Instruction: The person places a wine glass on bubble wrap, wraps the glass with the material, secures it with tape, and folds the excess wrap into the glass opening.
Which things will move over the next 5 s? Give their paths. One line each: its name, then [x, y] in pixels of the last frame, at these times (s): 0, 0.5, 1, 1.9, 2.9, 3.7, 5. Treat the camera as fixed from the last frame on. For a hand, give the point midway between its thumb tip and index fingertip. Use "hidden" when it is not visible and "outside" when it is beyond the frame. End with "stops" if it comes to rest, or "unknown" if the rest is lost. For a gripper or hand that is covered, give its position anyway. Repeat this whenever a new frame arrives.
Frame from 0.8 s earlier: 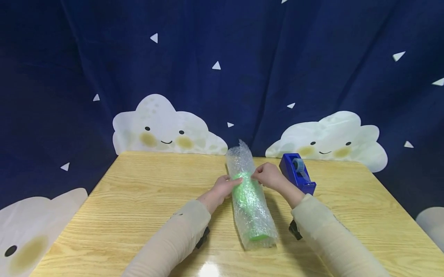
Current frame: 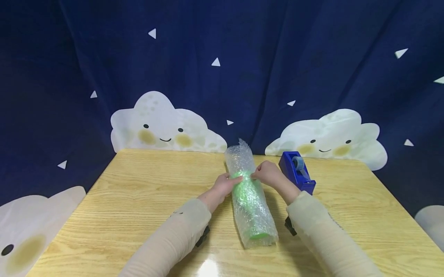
green wine glass in bubble wrap: [250, 198] [249, 197] [250, 197] [250, 192] [247, 178] [244, 174] [246, 177]
left hand: [237, 175] [238, 175] [238, 176] [237, 175] [239, 160] [235, 161] [241, 157]
right hand: [259, 177] [257, 180] [256, 178] [256, 177] [257, 164] [255, 164] [263, 162]

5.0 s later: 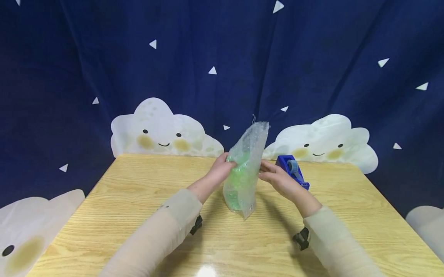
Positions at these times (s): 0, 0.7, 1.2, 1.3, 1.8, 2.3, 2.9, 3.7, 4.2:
left hand: [237, 160] [236, 160] [240, 163] [240, 163] [243, 156] [243, 160] [240, 164] [245, 165] [241, 167]

